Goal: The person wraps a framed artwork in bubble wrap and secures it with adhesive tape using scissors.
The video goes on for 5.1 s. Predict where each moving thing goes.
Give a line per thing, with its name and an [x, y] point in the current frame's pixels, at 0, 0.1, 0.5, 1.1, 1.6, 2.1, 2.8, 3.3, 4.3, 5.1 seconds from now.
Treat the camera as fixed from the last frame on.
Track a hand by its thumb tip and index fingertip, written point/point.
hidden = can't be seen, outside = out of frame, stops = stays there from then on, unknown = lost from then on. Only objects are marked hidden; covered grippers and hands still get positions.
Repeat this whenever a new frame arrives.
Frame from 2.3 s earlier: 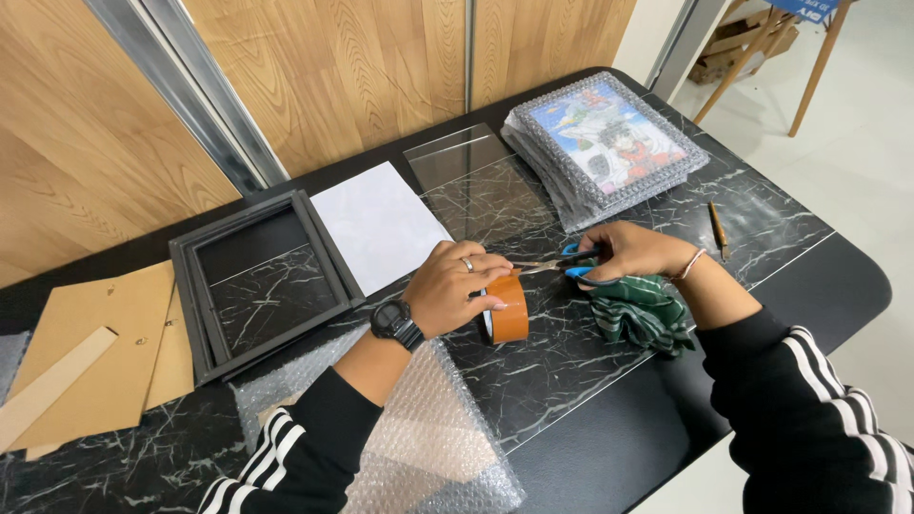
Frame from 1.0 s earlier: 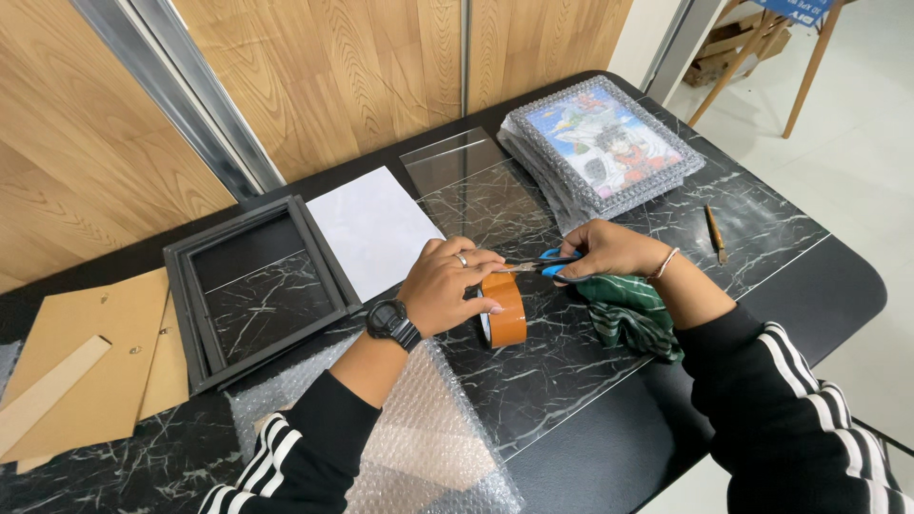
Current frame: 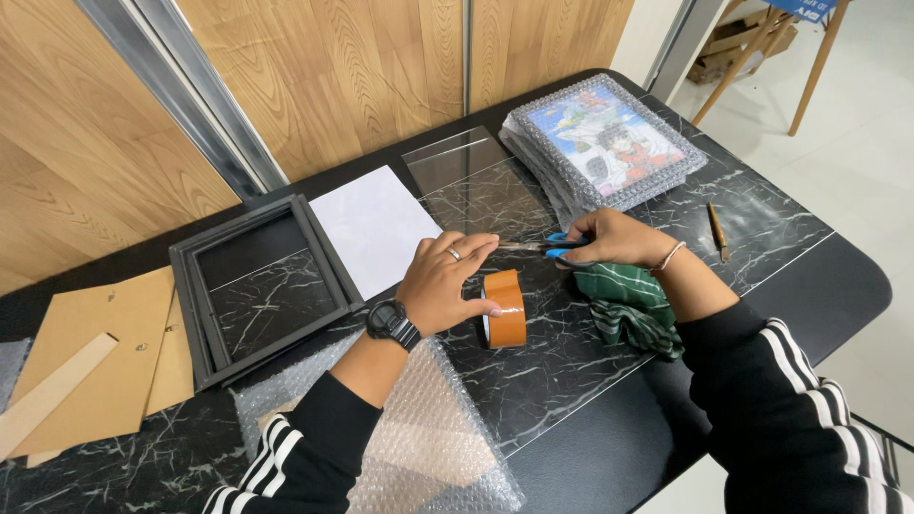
blue-handled scissors: [550, 246] [560, 238] [687, 254] [679, 263] stops
small strip of orange tape: hidden hidden [485, 242] [472, 247] [388, 314] [353, 419] [358, 402] [297, 393] [290, 400] [317, 460]
left hand: [504, 313]/[496, 245] [503, 315]/[496, 245] [504, 316]/[490, 248] [504, 315]/[476, 249] [392, 337]/[391, 318] [338, 440]/[352, 419] [350, 411]/[350, 384] [296, 405]/[290, 371] [278, 408]/[281, 388] [308, 472]/[297, 455]
right hand: [559, 263]/[569, 256] [576, 257]/[587, 246] [686, 268]/[714, 275] [525, 335]/[541, 306] [494, 348]/[509, 324] [525, 374]/[566, 357] [372, 409]/[371, 398] [306, 392]/[308, 400] [297, 403]/[299, 410] [332, 457]/[343, 465]

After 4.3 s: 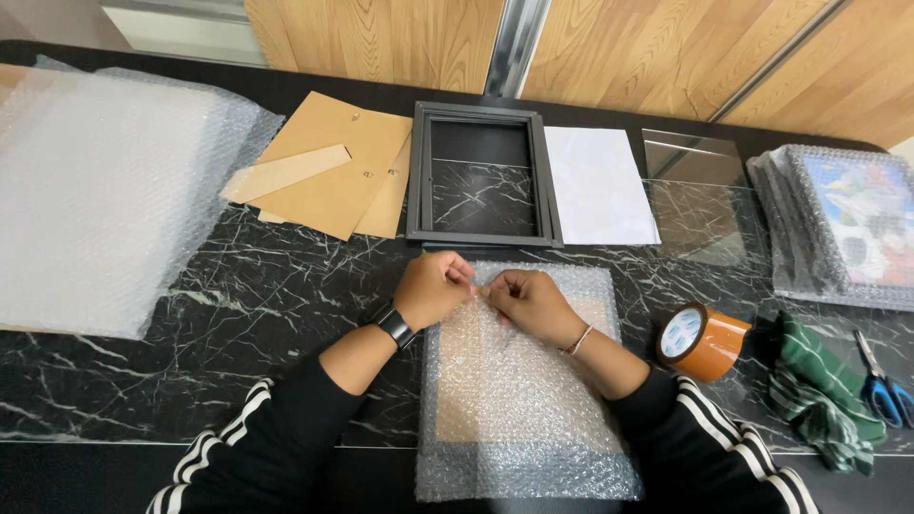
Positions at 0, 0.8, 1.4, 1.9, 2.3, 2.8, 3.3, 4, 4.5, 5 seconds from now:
blue-handled scissors: [881, 385] [881, 385] [881, 385] [881, 385] [881, 385] [881, 385] [880, 380] [878, 388] [865, 379] [743, 333]
small strip of orange tape: [480, 291] [489, 354] [484, 360] [483, 358] [482, 358] hidden hidden hidden hidden hidden
left hand: [465, 291]/[471, 276] [489, 360]/[474, 339] [470, 359]/[467, 338] [471, 357]/[467, 332] [471, 362]/[464, 335] [563, 353]/[554, 334] [728, 338]/[737, 311] [716, 330]/[727, 321] [714, 327]/[726, 318] [721, 312]/[735, 304]
right hand: [489, 297]/[486, 304] [499, 358]/[502, 370] [490, 365]/[499, 373] [485, 362]/[503, 368] [499, 362]/[521, 365] [762, 363]/[762, 362] [878, 397]/[903, 398] [877, 403]/[899, 404] [863, 399]/[873, 388] [700, 343]/[731, 330]

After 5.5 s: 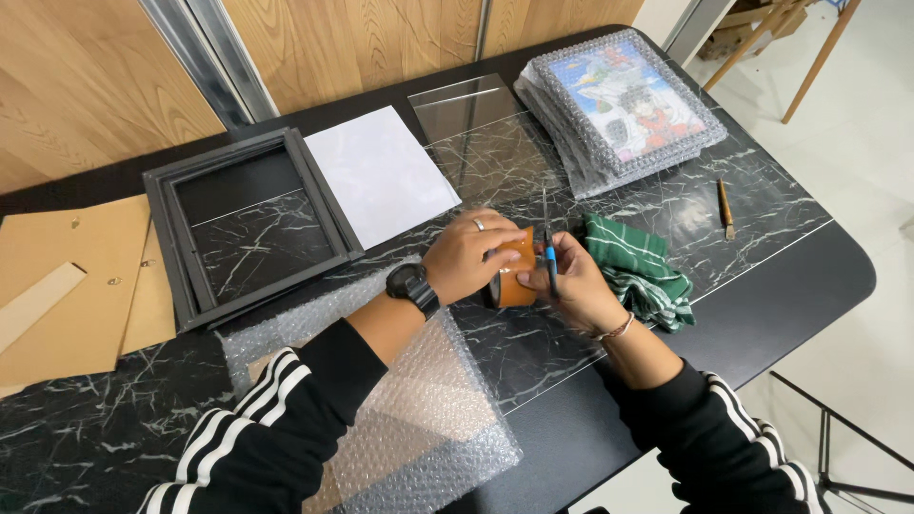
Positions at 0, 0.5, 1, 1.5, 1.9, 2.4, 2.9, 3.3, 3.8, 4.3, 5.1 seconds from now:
orange-brown tape roll: [514, 276] [512, 269] [515, 266] [515, 267] [515, 267] [516, 268] [515, 268] [512, 266] [510, 264] [494, 274] [463, 325]
blue-handled scissors: [548, 251] [589, 237] [574, 231] [561, 228] [561, 227] [559, 226] [573, 216] [578, 236] [599, 242] stops
small strip of orange tape: hidden hidden hidden hidden hidden [530, 210] [523, 193] [507, 193] [479, 201] [285, 337] [305, 369]
left hand: [522, 251]/[526, 233] [522, 253]/[519, 228] [521, 253]/[518, 225] [522, 256]/[523, 225] [521, 254]/[520, 225] [523, 257]/[526, 220] [524, 256]/[521, 196] [521, 246]/[508, 198] [483, 235]/[482, 204] [267, 340]/[279, 324] [292, 384]/[303, 349]
right hand: [513, 276]/[536, 250] [599, 266]/[603, 241] [581, 257]/[580, 237] [570, 251]/[574, 233] [567, 249]/[575, 234] [569, 249]/[576, 234] [576, 240]/[591, 226] [592, 251]/[600, 230] [514, 282]/[549, 260] [514, 281]/[554, 261] [307, 372]/[310, 378]

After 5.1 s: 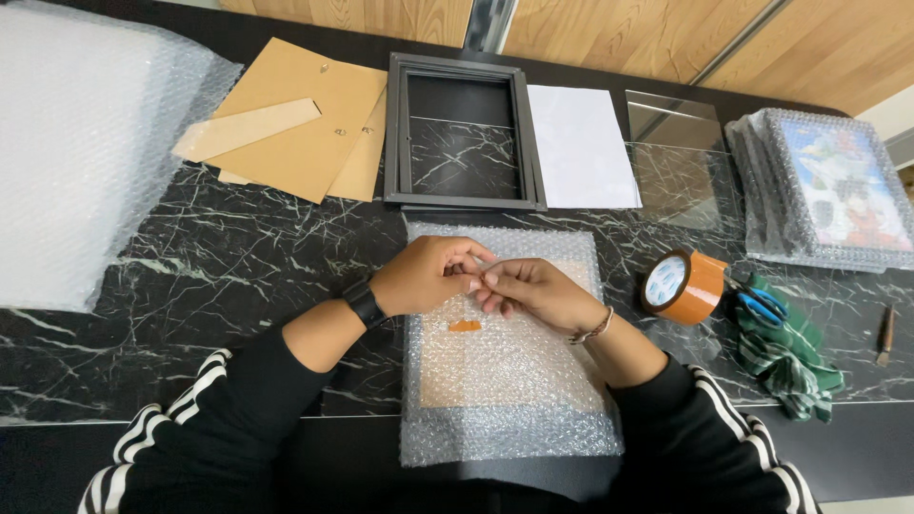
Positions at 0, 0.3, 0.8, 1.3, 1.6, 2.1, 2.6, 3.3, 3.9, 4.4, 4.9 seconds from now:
orange-brown tape roll: [683, 287] [683, 287] [683, 287] [683, 287] [683, 287] [683, 287] [683, 287] [711, 313] [709, 303] [719, 303] [706, 286]
small strip of orange tape: [478, 277] [477, 279] [462, 262] stops
left hand: [477, 283]/[496, 260] [469, 281]/[480, 261] [452, 258]/[453, 248] [445, 253]/[441, 262] [447, 255]/[436, 261] [449, 256]/[435, 259] [481, 250]/[480, 237] [683, 334]/[710, 320] [694, 302]/[701, 303] [705, 298]/[719, 282] [693, 263]/[704, 267]
right hand: [487, 281]/[477, 287] [483, 285]/[482, 289] [473, 266]/[471, 271] [465, 261]/[467, 268] [464, 261]/[471, 268] [464, 265]/[481, 263] [517, 326]/[518, 310] [755, 307]/[774, 295] [666, 329]/[676, 312] [674, 316]/[680, 305] [672, 290]/[674, 288]

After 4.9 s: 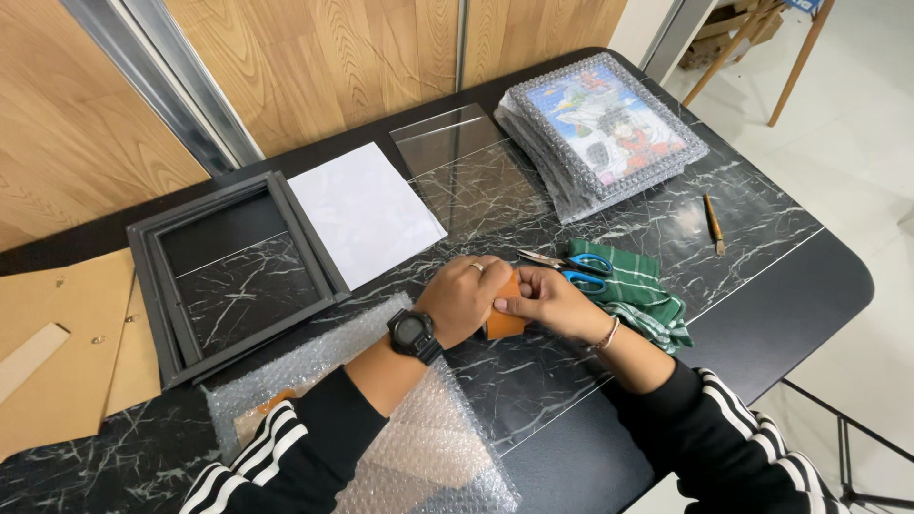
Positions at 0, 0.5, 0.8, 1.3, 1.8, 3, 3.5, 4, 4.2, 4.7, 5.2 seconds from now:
blue-handled scissors: [573, 267] [573, 267] [573, 267] [573, 267] [573, 267] [573, 264] [572, 260] [552, 261] [549, 261] stops
left hand: [493, 279]/[504, 278] [496, 269]/[505, 278] [492, 257]/[504, 266] [508, 306]/[507, 258] [508, 310]/[507, 257] [507, 314]/[507, 251] [507, 320]/[509, 254] stops
right hand: [499, 307]/[505, 300] [500, 295]/[504, 292] [499, 288]/[504, 288] [506, 290]/[513, 294] [501, 283]/[511, 295] [586, 288]/[593, 265] [586, 278]/[587, 271] [564, 277]/[564, 269] [563, 277]/[563, 269] stops

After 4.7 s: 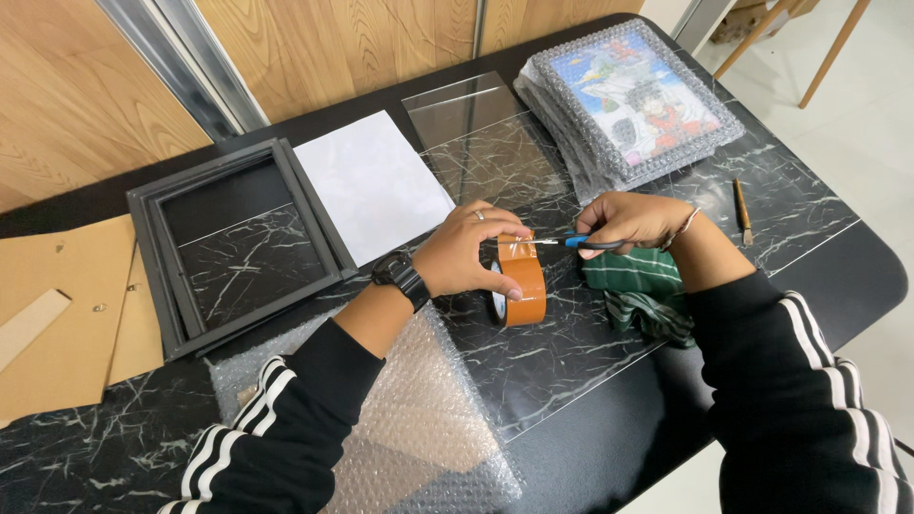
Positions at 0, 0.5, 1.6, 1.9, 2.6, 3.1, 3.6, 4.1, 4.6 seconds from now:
orange-brown tape roll: [518, 293] [520, 293] [517, 292] [513, 289] [427, 317] [427, 317] [427, 317] [427, 317] [495, 251]
blue-handled scissors: [566, 241] [562, 239] [592, 254] stops
small strip of orange tape: hidden [517, 235] [481, 225] [365, 314] [309, 434] [327, 497] outside outside outside
left hand: [521, 301]/[527, 234] [521, 304]/[527, 231] [506, 268]/[491, 219] [362, 326]/[375, 311] [306, 448]/[311, 405] [312, 512]/[307, 459] outside outside outside
right hand: [581, 256]/[583, 248] [576, 254]/[583, 247] [518, 302]/[541, 283] [529, 299]/[548, 288] [316, 436]/[321, 426] [341, 492]/[350, 495] outside outside/[371, 498] [491, 226]/[541, 202]

